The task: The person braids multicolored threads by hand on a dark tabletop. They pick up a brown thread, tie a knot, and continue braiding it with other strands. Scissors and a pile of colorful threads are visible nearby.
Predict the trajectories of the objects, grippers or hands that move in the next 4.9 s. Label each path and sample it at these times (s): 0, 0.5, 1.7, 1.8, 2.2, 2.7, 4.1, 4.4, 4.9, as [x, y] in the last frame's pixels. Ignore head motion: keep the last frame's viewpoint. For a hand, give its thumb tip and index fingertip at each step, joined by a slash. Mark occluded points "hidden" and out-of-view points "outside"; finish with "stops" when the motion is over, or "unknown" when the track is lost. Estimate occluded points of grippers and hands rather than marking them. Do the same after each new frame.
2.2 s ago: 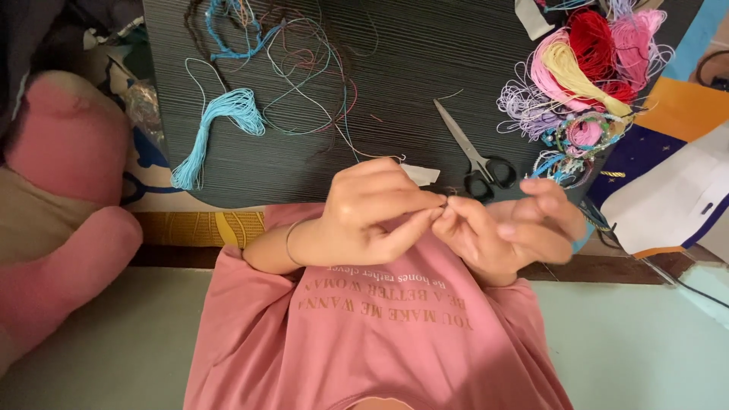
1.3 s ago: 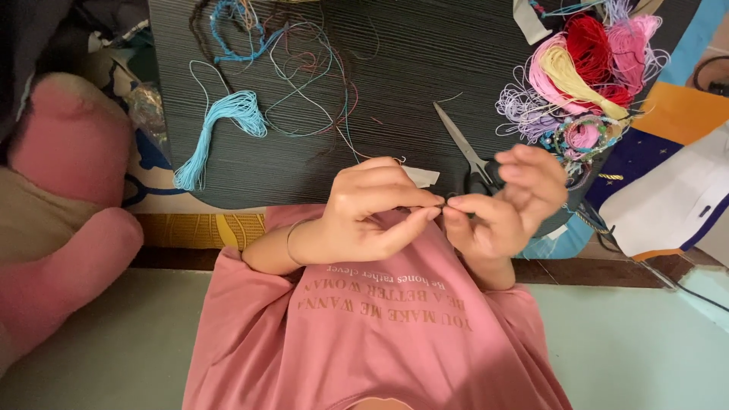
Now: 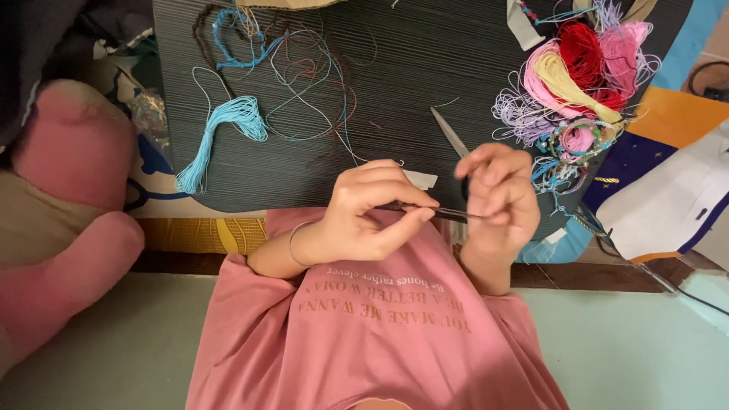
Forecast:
brown thread: [449, 212] [443, 211] [436, 208] [437, 207] [440, 213] [431, 193] [430, 195] [422, 196] [424, 197]
left hand: [432, 209]/[436, 212] [428, 207]/[429, 208] [415, 201]/[419, 204] [416, 203]/[420, 204] [431, 216]/[435, 215] [426, 206]/[432, 208] [421, 202]/[419, 203] [422, 202]/[420, 210] [421, 205]/[416, 209]
right hand: [491, 211]/[478, 214] [537, 224]/[545, 219] [558, 256]/[536, 255] [562, 274]/[538, 265] [439, 215]/[443, 218] [438, 201]/[439, 197] [430, 210]/[446, 206] [421, 201]/[430, 199] [425, 207]/[438, 202]

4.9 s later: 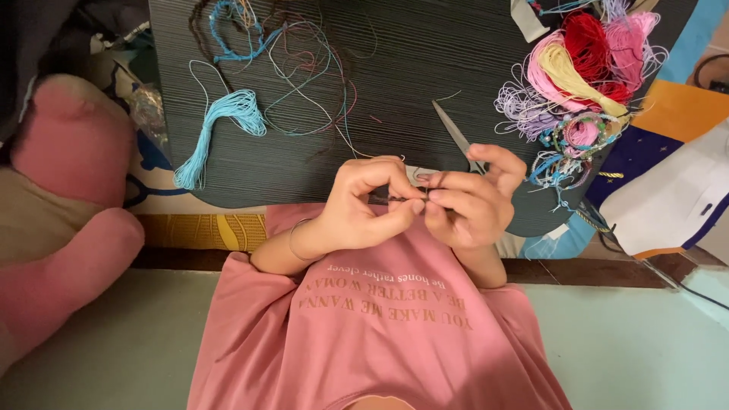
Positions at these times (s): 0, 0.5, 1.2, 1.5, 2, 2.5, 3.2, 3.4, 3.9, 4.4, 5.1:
brown thread: [426, 192] [432, 196] [448, 201] [439, 203] [444, 204] [460, 224] [459, 209] [454, 209] [456, 200] [469, 168] [436, 99]
left hand: [423, 201]/[419, 205] [426, 200]/[422, 206] [435, 203]/[430, 206] [435, 207]/[432, 207] [433, 203]/[436, 203] [449, 234]/[450, 221] [451, 232]/[451, 222] [448, 226]/[449, 217] [449, 198]/[445, 198] [454, 174]/[460, 172] [428, 113]/[436, 111]
right hand: [427, 203]/[440, 198] [439, 201]/[451, 200] [484, 248]/[507, 220] [445, 213]/[449, 203] [449, 209]/[459, 207] [470, 233]/[464, 221] [470, 231]/[473, 220] [464, 232]/[468, 215] [475, 204]/[483, 204] [470, 168]/[481, 166] [449, 108]/[450, 111]

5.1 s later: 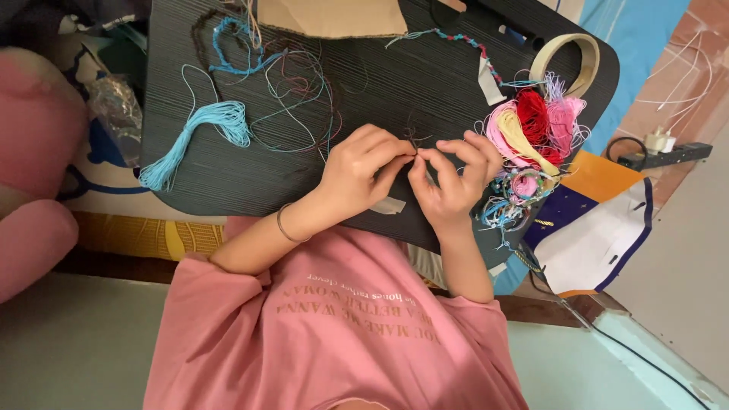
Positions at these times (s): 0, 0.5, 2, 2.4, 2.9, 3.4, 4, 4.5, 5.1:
brown thread: [415, 141] [422, 150] [429, 165] [426, 162] [435, 162] [420, 175] [428, 209] [407, 196] [392, 167]
left hand: [407, 152]/[415, 152] [417, 164]/[423, 163] [422, 165]/[425, 161] [420, 164]/[424, 161] [418, 164]/[421, 160] [410, 171]/[414, 167] [415, 197]/[414, 199] [404, 191]/[406, 191] [382, 163]/[386, 162]
right hand: [425, 151]/[425, 153] [430, 161]/[433, 164] [439, 161]/[438, 161] [422, 164]/[436, 157] [491, 176]/[473, 180] [427, 177]/[434, 176] [458, 232]/[447, 229] [415, 199]/[409, 199] [377, 285]/[365, 273]

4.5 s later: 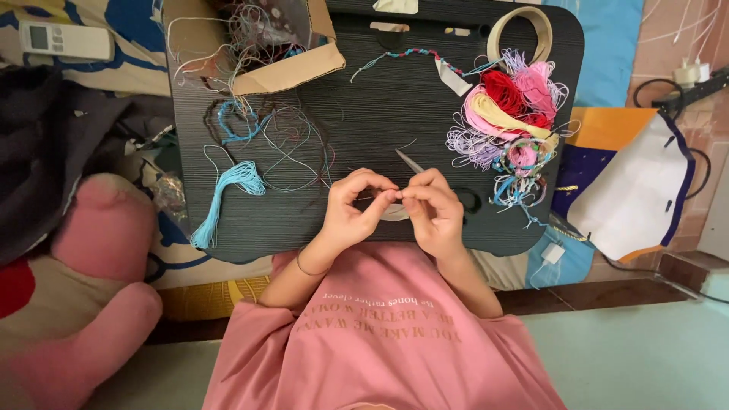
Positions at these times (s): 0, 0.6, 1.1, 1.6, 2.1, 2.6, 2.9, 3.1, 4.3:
brown thread: [400, 195] [382, 175] [385, 166] [382, 163] [391, 174] [399, 197] [402, 201] [407, 208] [399, 176]
left hand: [396, 191]/[397, 191] [372, 174]/[375, 172] [370, 164]/[373, 162] [368, 161]/[370, 162] [381, 175]/[381, 173] [388, 198]/[390, 197] [389, 202]/[391, 200] [391, 204]/[393, 204] [384, 179]/[390, 177]
right hand: [407, 195]/[402, 197] [400, 286]/[388, 278] [407, 228]/[405, 219] [392, 211]/[389, 198] [365, 220]/[362, 205] [412, 201]/[419, 186] [424, 193]/[420, 199] [441, 204]/[436, 212] [408, 164]/[408, 174]

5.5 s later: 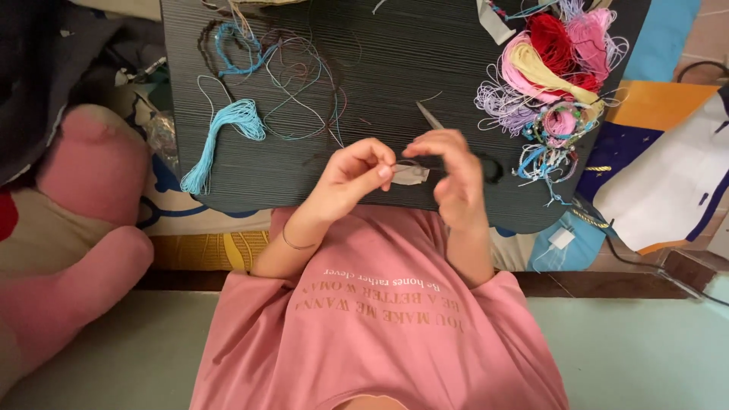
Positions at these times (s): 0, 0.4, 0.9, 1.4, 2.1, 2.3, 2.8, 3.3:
brown thread: [406, 163] [412, 160] [412, 155] [390, 161] [408, 164] [412, 175] [456, 170] [443, 163]
left hand: [390, 168]/[396, 164] [392, 165]/[398, 163] [386, 159]/[393, 157] [382, 158]/[391, 156] [384, 170]/[395, 125] [400, 187]/[411, 140] [422, 199]/[439, 186] [397, 175]/[405, 166]
right hand: [442, 179]/[415, 151] [433, 157]/[427, 163] [468, 150]/[460, 155] [398, 171]/[398, 163] [458, 154]/[456, 149] [422, 190]/[412, 177] [449, 177]/[442, 179] [514, 153]/[509, 147]

